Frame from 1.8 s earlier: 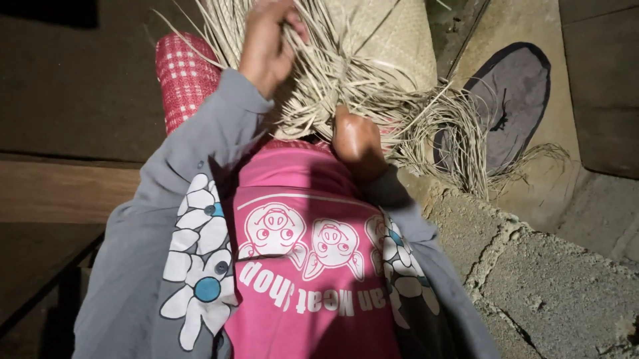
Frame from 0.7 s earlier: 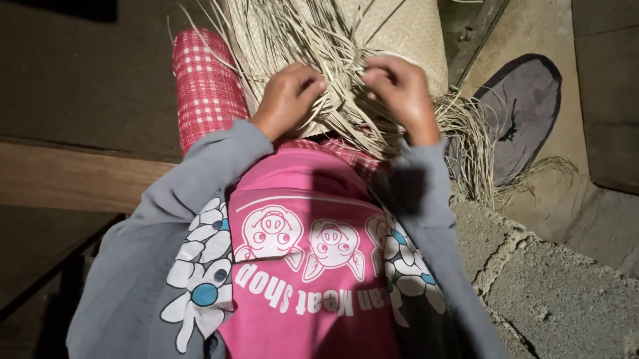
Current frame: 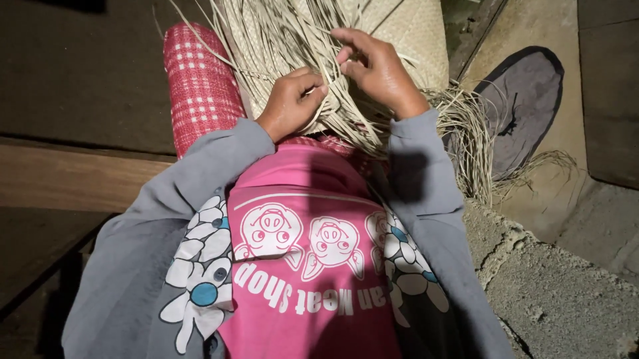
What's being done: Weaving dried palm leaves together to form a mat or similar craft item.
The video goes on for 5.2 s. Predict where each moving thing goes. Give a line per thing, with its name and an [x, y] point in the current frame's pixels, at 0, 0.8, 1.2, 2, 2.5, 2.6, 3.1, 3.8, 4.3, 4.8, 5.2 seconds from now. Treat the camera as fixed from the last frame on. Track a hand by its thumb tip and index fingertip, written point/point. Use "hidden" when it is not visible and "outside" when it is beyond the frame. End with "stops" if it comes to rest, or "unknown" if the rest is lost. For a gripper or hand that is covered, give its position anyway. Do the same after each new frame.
left hand: [327, 85]/[328, 88] [330, 94]/[325, 104] [331, 95]/[322, 103] [343, 109]/[323, 104] [347, 104]/[328, 93] [346, 105]/[328, 90] [343, 104]/[335, 77] [369, 145]/[370, 143] [337, 106]/[354, 99] [342, 113]/[341, 116] [328, 86]/[335, 84]
right hand: [343, 67]/[331, 31] [349, 77]/[340, 43] [346, 75]/[341, 67] [352, 78]/[364, 85] [357, 75]/[356, 77] [355, 78]/[350, 77] [359, 88]/[358, 94] [371, 102]/[365, 103] [356, 92]/[359, 93] [343, 90]/[349, 89] [348, 87]/[349, 86]

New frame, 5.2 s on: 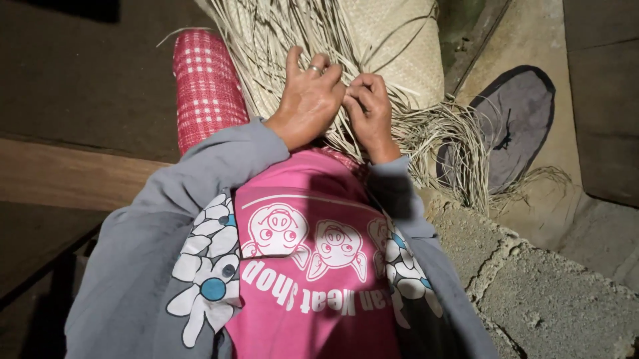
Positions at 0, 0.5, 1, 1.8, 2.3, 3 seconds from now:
left hand: [326, 94]/[333, 92] [187, 43]/[197, 18] unknown
right hand: [346, 95]/[346, 94] [341, 97]/[343, 97] [343, 98]/[342, 98] [346, 96]/[347, 100] [338, 105]/[339, 97] [349, 97]/[337, 75]

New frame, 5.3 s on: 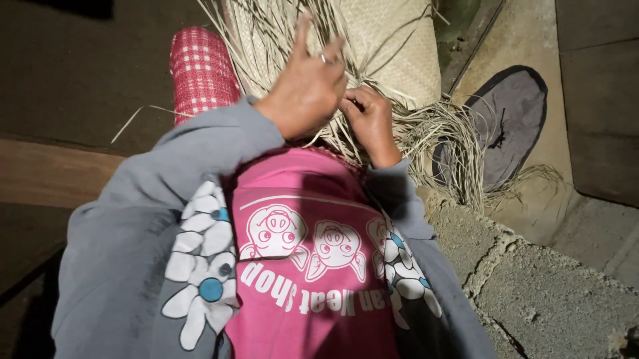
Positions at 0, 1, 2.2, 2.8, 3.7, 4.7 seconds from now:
woven palm-leaf mat with loose strands: [344, 60] [334, 65] [335, 72] [336, 72] [342, 76] [344, 81]
right hand: [339, 100]/[339, 98] [345, 100]/[344, 96] [350, 113]/[353, 97] [336, 120]/[341, 114] [396, 118]/[395, 123] [417, 124]/[418, 103]

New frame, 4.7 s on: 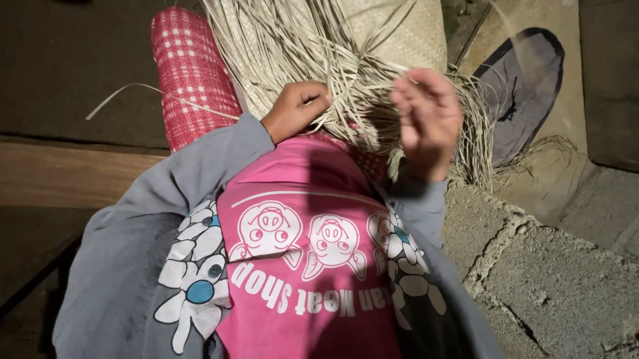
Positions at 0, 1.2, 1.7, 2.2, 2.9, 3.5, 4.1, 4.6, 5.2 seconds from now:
woven palm-leaf mat with loose strands: [337, 58] [328, 40] [327, 41] [328, 45] [329, 53] [335, 58] stops
left hand: [332, 100]/[333, 106] [329, 106]/[326, 112] [329, 112]/[329, 116] [332, 110]/[335, 113] [329, 114]/[330, 116] [329, 116]/[335, 115] [329, 110]/[334, 109] stops
right hand: [418, 103]/[420, 80] [333, 52]/[337, 60] unknown

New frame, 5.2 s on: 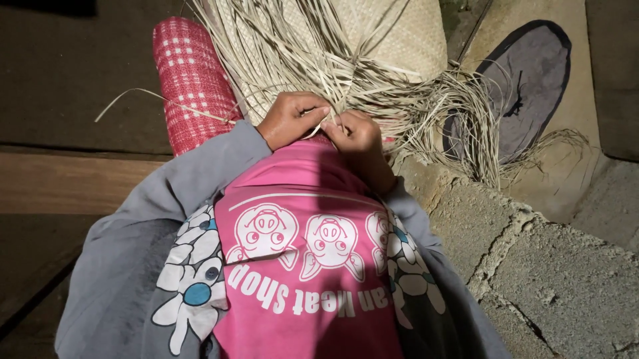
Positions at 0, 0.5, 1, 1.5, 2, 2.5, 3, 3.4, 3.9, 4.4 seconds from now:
left hand: [326, 110]/[332, 109] [313, 105]/[318, 104] [326, 104]/[324, 102] [326, 99]/[320, 99] [323, 103]/[320, 103] [321, 105]/[325, 100] [323, 102]/[326, 96] [320, 106]/[316, 107] [325, 103]/[321, 108] [324, 104]/[322, 100]
right hand: [321, 126]/[336, 131] [328, 119]/[331, 128] [339, 112]/[342, 128] [323, 84]/[327, 90] [323, 122]/[335, 129] [444, 108]/[501, 89] [325, 125]/[328, 125] [320, 82]/[315, 86] [321, 91]/[324, 87] [334, 118]/[338, 104]

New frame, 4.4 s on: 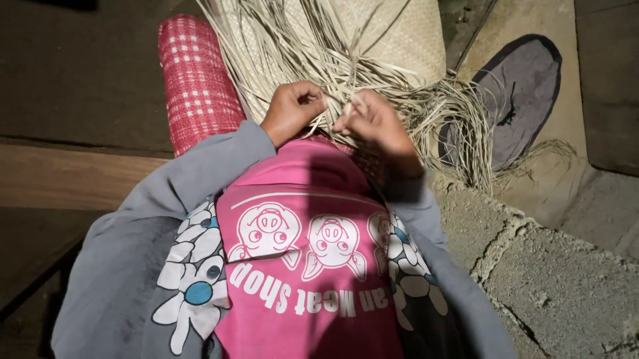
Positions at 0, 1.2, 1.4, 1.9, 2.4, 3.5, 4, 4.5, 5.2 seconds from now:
woven palm-leaf mat with loose strands: [335, 57] [336, 60] [334, 57] [337, 57] [339, 60] [341, 60] [335, 58] [336, 61] [350, 49]
left hand: [329, 105]/[328, 101] [332, 113]/[328, 111] [333, 106]/[332, 103] [327, 103]/[324, 103] [331, 95]/[332, 96] [333, 108]/[330, 101] [327, 99]/[325, 99] [322, 97]/[316, 101] [238, 64]/[222, 66]
right hand: [341, 118]/[344, 105] [332, 98]/[330, 99] [334, 90]/[336, 83] [330, 115]/[340, 116] [346, 107]/[354, 98] [326, 82]/[328, 77] [321, 81]/[326, 72] [582, 151]/[556, 48] [316, 140]/[319, 146]

